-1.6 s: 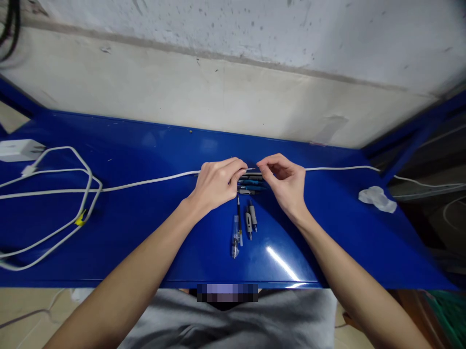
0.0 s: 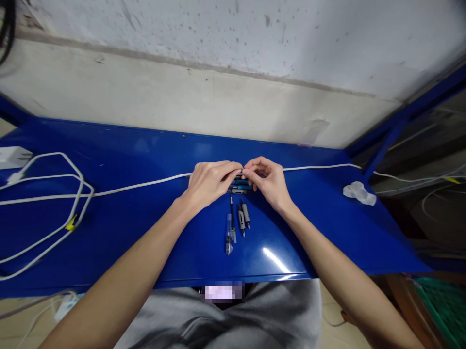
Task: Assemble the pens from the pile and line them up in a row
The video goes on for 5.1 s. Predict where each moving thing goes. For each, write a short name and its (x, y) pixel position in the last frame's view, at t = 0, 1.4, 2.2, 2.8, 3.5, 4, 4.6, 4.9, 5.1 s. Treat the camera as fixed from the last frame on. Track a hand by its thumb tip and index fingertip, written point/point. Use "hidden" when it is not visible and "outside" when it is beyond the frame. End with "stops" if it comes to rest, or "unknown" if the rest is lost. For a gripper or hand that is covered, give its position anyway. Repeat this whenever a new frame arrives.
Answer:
right hand: (241, 171)/(245, 171) (244, 171)/(245, 176) (240, 169)/(244, 176) (241, 170)/(245, 177) (241, 171)/(245, 178) (240, 171)/(244, 179) (251, 222)/(248, 194) (247, 238)/(243, 193) (245, 235)/(237, 198)

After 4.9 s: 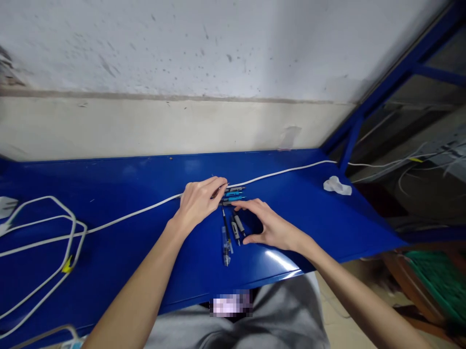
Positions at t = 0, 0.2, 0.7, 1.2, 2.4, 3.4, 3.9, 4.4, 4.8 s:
clear pen barrel with refill: (218, 191) (218, 191) (218, 190) (220, 191) (222, 190) (224, 187) (199, 186) (221, 178) (220, 178)
grey pen grip section: (240, 224) (240, 224) (241, 224) (253, 218) (239, 182) (232, 185) (236, 182) (240, 180) (239, 177)
left hand: (225, 185)/(227, 184) (225, 185)/(227, 184) (223, 184)/(226, 183) (226, 185)/(228, 185) (227, 185)/(229, 186) (223, 192)/(230, 171) (229, 198)/(243, 168) (223, 183)/(230, 166) (222, 177)/(219, 178)
right hand: (242, 246)/(232, 205) (240, 244)/(228, 210) (242, 242)/(232, 217) (250, 230)/(247, 222) (237, 174)/(238, 180) (221, 190)/(223, 186) (227, 184)/(230, 194) (227, 181)/(228, 181) (229, 179)/(230, 175)

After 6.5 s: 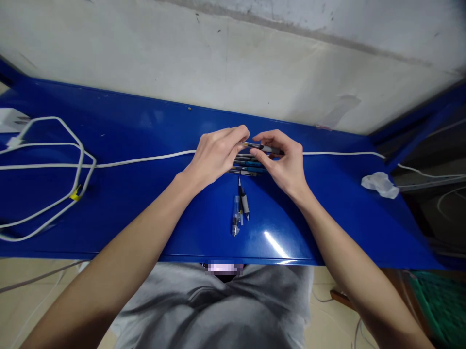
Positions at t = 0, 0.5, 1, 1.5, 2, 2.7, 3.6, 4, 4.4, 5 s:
grey pen grip section: (269, 149) (269, 150) (268, 150) (268, 150) (268, 149) hidden (270, 144) (280, 152) stops
left hand: (236, 144)/(247, 143) (237, 144)/(246, 144) (236, 144)/(247, 143) (239, 143)/(247, 143) (237, 144)/(247, 143) (252, 145)/(250, 148) (254, 144)/(249, 144) (256, 147)/(253, 146) (259, 150)/(254, 147) (259, 152)/(253, 148)
right hand: (249, 151)/(254, 142) (250, 151)/(254, 143) (250, 151)/(253, 145) (250, 151)/(253, 146) (249, 151)/(253, 147) (258, 141)/(260, 159) (258, 141)/(259, 149) (265, 137)/(268, 163) stops

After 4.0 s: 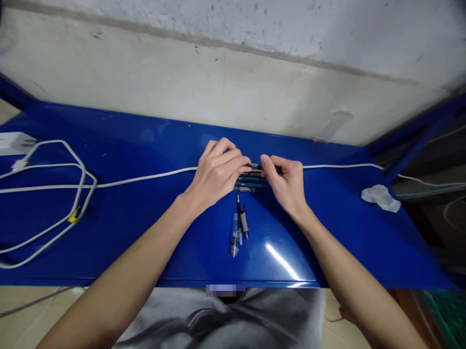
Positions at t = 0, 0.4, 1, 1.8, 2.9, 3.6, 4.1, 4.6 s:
left hand: (253, 166)/(251, 164) (257, 169)/(252, 165) (257, 171)/(251, 165) stops

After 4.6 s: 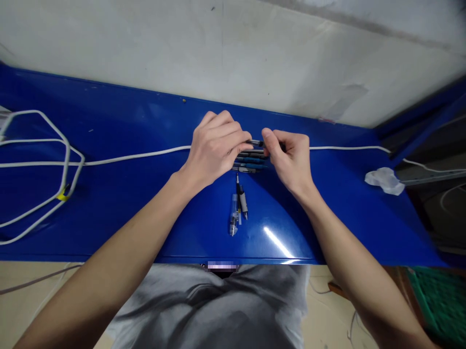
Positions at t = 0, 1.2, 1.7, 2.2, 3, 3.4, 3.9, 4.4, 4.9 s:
clear pen barrel with refill: (250, 142) (247, 148) (246, 149) (247, 148) (245, 148) (246, 147) (227, 159) (233, 172) (241, 176)
grey pen grip section: (281, 145) (258, 152) (258, 152) (259, 151) (259, 150) (259, 150) (244, 160) (246, 175) (250, 176)
left hand: (259, 151)/(251, 145) (245, 145)/(247, 149) (244, 146)/(245, 149) (244, 145)/(244, 148) (244, 145)/(245, 149) (244, 145)/(245, 148) (231, 160)/(229, 161) (235, 174)/(237, 173) (238, 182)/(239, 179)
right hand: (263, 129)/(267, 159) (284, 121)/(273, 149) (283, 121)/(273, 150) (283, 122)/(272, 150) (283, 121)/(273, 149) (284, 121)/(272, 149) (294, 117)/(277, 141) (287, 121)/(275, 145) (275, 129)/(270, 154)

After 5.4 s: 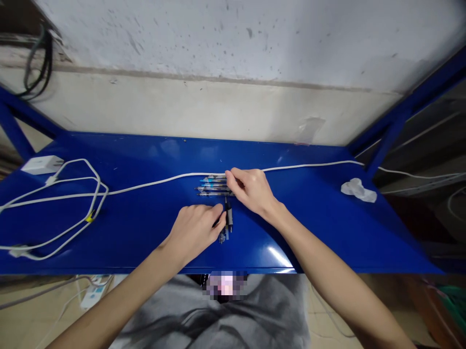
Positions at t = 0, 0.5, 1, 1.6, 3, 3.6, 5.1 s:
clear pen barrel with clip: (221, 233) (213, 209) (204, 188) (221, 170) (225, 166) (223, 169) (232, 173)
black ink refill: (226, 217) (226, 217) (226, 217) hidden hidden hidden (243, 156)
left hand: (222, 213)/(213, 222) (211, 208)/(203, 214) (204, 187)/(198, 190) (226, 170)/(224, 172) (228, 168)/(233, 161) (226, 170)/(228, 164) (223, 174)/(229, 176)
right hand: (226, 173)/(236, 190) (224, 193)/(234, 200) (224, 210)/(234, 210) (232, 206)/(238, 213) (235, 204)/(237, 209) (235, 202)/(240, 206) (245, 155)/(244, 162)

